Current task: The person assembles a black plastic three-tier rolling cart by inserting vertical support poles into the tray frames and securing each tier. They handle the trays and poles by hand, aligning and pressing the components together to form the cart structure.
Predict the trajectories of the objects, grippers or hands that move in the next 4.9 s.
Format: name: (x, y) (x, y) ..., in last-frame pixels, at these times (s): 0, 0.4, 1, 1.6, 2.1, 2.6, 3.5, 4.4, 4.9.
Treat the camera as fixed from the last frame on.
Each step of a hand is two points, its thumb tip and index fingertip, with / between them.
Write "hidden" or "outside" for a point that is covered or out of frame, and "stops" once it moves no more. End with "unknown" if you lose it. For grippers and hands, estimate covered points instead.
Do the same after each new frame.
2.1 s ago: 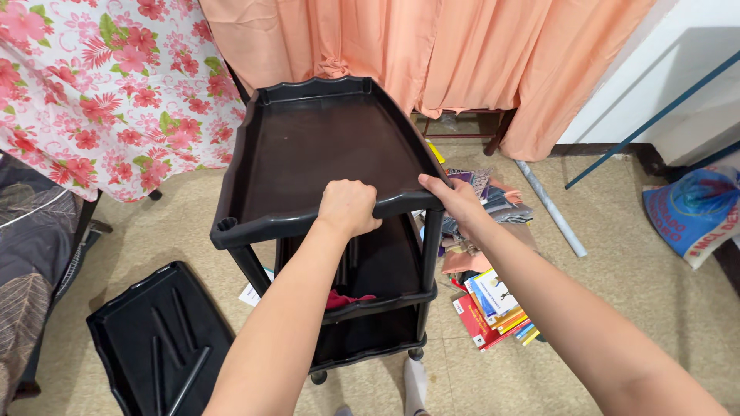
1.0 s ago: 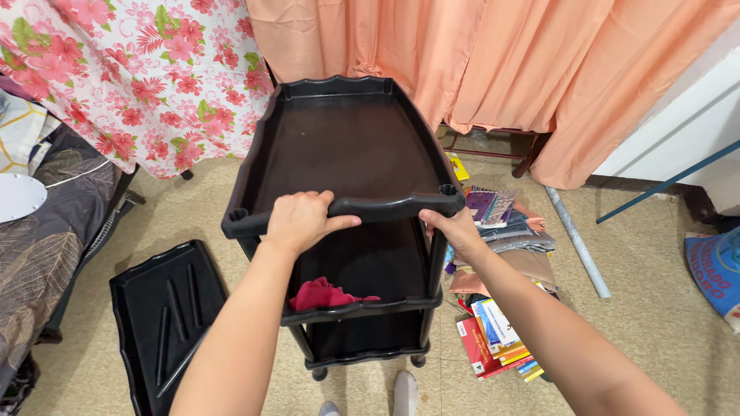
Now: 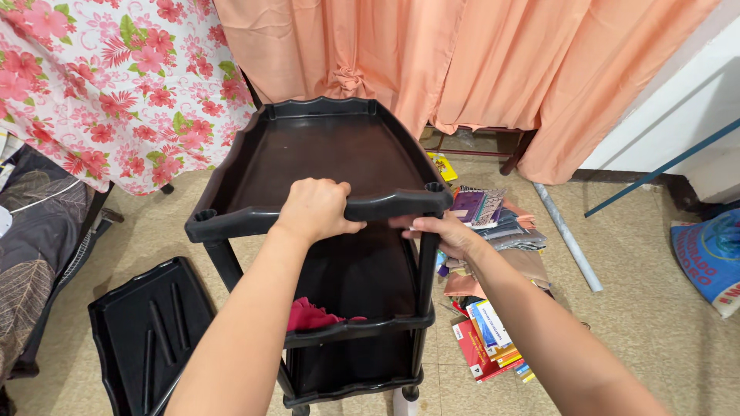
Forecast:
black plastic three-tier cart: (341, 231) (339, 226) (337, 221) (333, 214) (328, 213) (329, 217) (332, 212) stops
black support pole: (427, 268) (425, 265) (427, 264) (426, 260) (421, 254) (421, 256) (424, 253) (427, 251) (431, 247)
left hand: (359, 225)/(337, 202) (357, 217)/(334, 201) (404, 205)/(386, 187) (407, 208)/(382, 189) (422, 188)/(378, 183) (422, 187)/(378, 184) (425, 186)/(380, 182) (430, 181)/(384, 181) (407, 182)/(380, 165)
right hand: (413, 223)/(406, 213) (409, 213)/(409, 211) (406, 210)/(418, 215) (411, 218)/(407, 208) (404, 208)/(405, 210) (404, 206)/(407, 213) (407, 203)/(408, 208) (411, 199)/(413, 203) (414, 193)/(415, 195)

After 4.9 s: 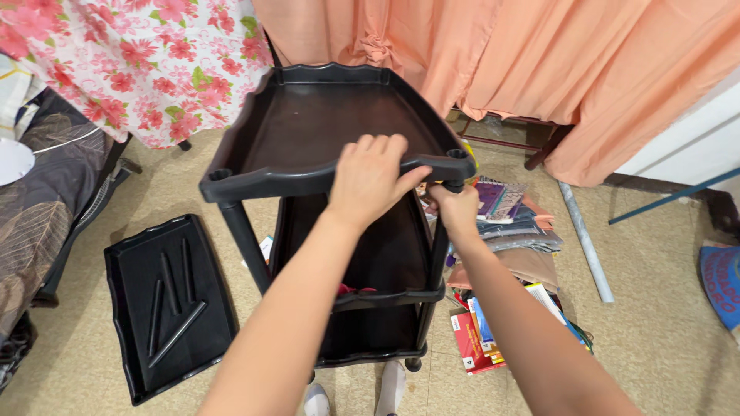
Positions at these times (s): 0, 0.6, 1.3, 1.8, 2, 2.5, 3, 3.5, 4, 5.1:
black plastic three-tier cart: (345, 196) (343, 203) (319, 212) (299, 206) (301, 203) (307, 213) (310, 228) (307, 224) (297, 227) (309, 222)
black support pole: (439, 243) (404, 258) stops
black support pole: (250, 252) (253, 252) (243, 253) (248, 244) (245, 241) (255, 239) (229, 247) (233, 240) (225, 257) (234, 248)
left hand: (423, 173)/(397, 152) (265, 204)/(251, 212) (267, 212)/(263, 208) (281, 212)/(272, 214) (282, 205)/(274, 209) (277, 221)/(275, 225) (257, 215)/(239, 216) (258, 203)/(252, 208) (262, 224)/(256, 228) (264, 190)/(254, 195)
right hand: (430, 185)/(430, 187) (423, 193)/(474, 144) (261, 209)/(270, 185) (271, 192)/(283, 171) (267, 195)/(285, 171) (263, 196)/(293, 167) (258, 204)/(291, 174) (253, 195)/(277, 172) (252, 203)/(275, 180) (266, 196)/(270, 168)

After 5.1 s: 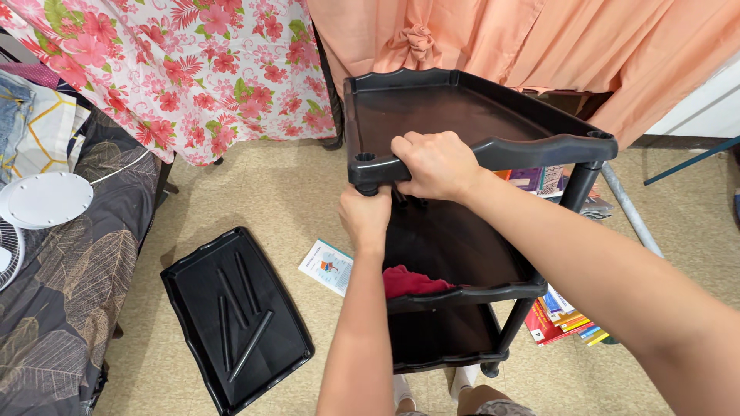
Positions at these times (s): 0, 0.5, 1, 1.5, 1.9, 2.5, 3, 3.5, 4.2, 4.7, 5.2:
black support pole: (369, 239) (372, 247) (371, 241) (374, 250) (379, 246) (379, 249) (379, 245) (370, 247) (369, 239) (381, 252) (381, 245)
left hand: (385, 179)/(371, 187) (394, 200)/(383, 202) (393, 191)/(373, 197) (397, 207)/(387, 214) (397, 193)/(379, 192) (401, 201)/(391, 208) (398, 192)/(373, 192) (388, 192)/(384, 199) (388, 191)/(369, 202) (406, 214)/(395, 221) (399, 194)/(371, 195)
right hand: (401, 183)/(407, 154) (404, 191)/(413, 161) (401, 190)/(409, 161) (410, 192)/(417, 166) (409, 187)/(416, 159) (411, 188)/(418, 161) (408, 189)/(415, 160) (408, 188)/(412, 161) (401, 188)/(407, 158) (415, 189)/(421, 164) (413, 191)/(420, 162)

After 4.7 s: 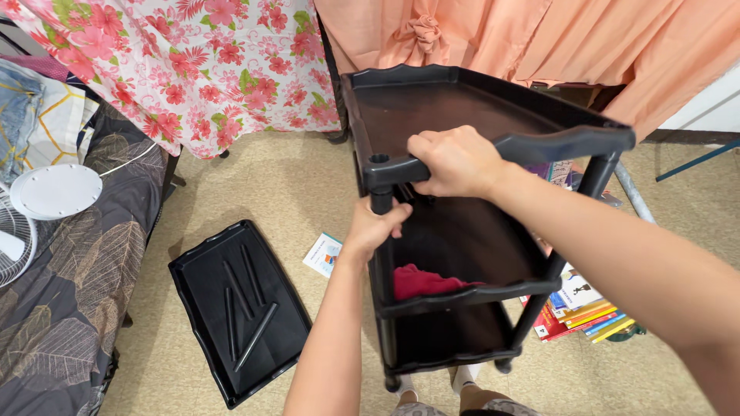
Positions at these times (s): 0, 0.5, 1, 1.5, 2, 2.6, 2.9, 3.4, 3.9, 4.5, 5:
black support pole: (384, 246) (384, 239) (379, 244) (385, 241) (378, 238) (382, 242) (380, 236) (378, 240) (397, 250) (379, 233) (394, 258)
left hand: (409, 209)/(398, 216) (403, 189)/(375, 189) (400, 195)/(392, 199) (404, 191)/(383, 191) (394, 180)/(378, 187) (410, 200)/(397, 202) (402, 183)/(375, 182) (394, 183)/(380, 186) (419, 207)/(407, 209) (394, 176)/(383, 182) (419, 218)/(406, 217)
right hand: (419, 184)/(425, 158) (416, 186)/(424, 156) (416, 184)/(426, 159) (416, 182)/(425, 155) (413, 182)/(421, 154) (425, 180)/(431, 156) (408, 183)/(427, 154) (395, 139)/(419, 159) (411, 149)/(436, 162) (396, 133)/(422, 150) (412, 155)/(435, 167)

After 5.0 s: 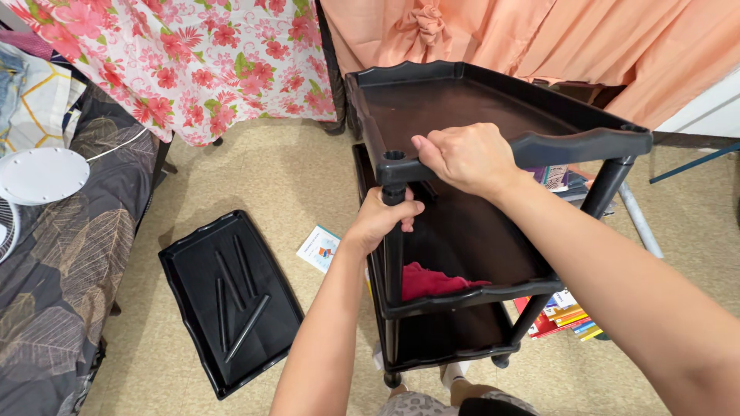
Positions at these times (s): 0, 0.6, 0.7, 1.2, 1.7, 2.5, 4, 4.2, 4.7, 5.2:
black support pole: (393, 246) (382, 227) (382, 228) (384, 234) (380, 226) (382, 224) (382, 228) (379, 229) stops
left hand: (420, 207)/(406, 206) (398, 171)/(386, 172) (400, 175)/(391, 175) (414, 184)/(404, 190) (400, 171)/(386, 178) (402, 175)/(374, 173) (403, 171)/(388, 170) (402, 174)/(395, 174) (405, 177)/(380, 178) (394, 202)/(386, 209)
right hand: (417, 142)/(440, 156) (405, 128)/(431, 146) stops

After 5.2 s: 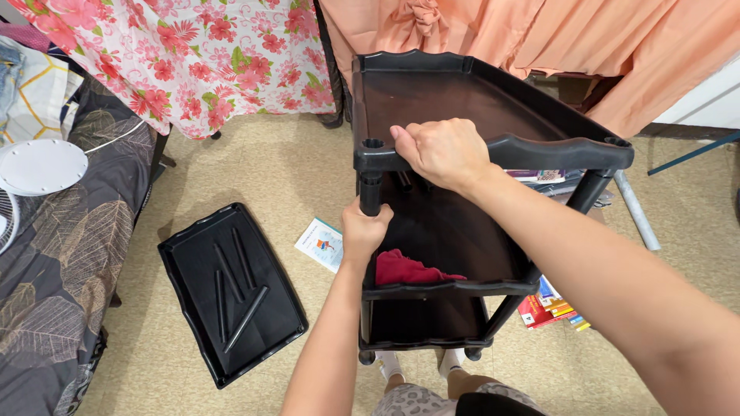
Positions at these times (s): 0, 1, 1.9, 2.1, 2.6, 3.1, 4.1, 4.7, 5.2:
black plastic three-tier cart: (458, 194) (456, 192) (466, 196) (466, 197) (480, 208) (468, 194) (456, 191) stops
black support pole: (369, 229) (372, 226) (381, 230) (379, 231) (402, 253) (380, 224) (369, 220) stops
left hand: (385, 204)/(378, 210) (389, 166)/(373, 164) (402, 182)/(379, 183) (397, 178)/(387, 185) (426, 223)/(416, 219) (404, 179)/(380, 180) (395, 174)/(376, 174) (397, 198)/(388, 192) (396, 170)/(377, 177)
right hand: (395, 133)/(418, 150) (392, 127)/(418, 145) (401, 127)/(425, 147) (401, 131)/(423, 149) (424, 148)/(445, 163) (399, 122)/(426, 144) (395, 117)/(424, 141) (400, 122)/(421, 142) (404, 111)/(420, 139)

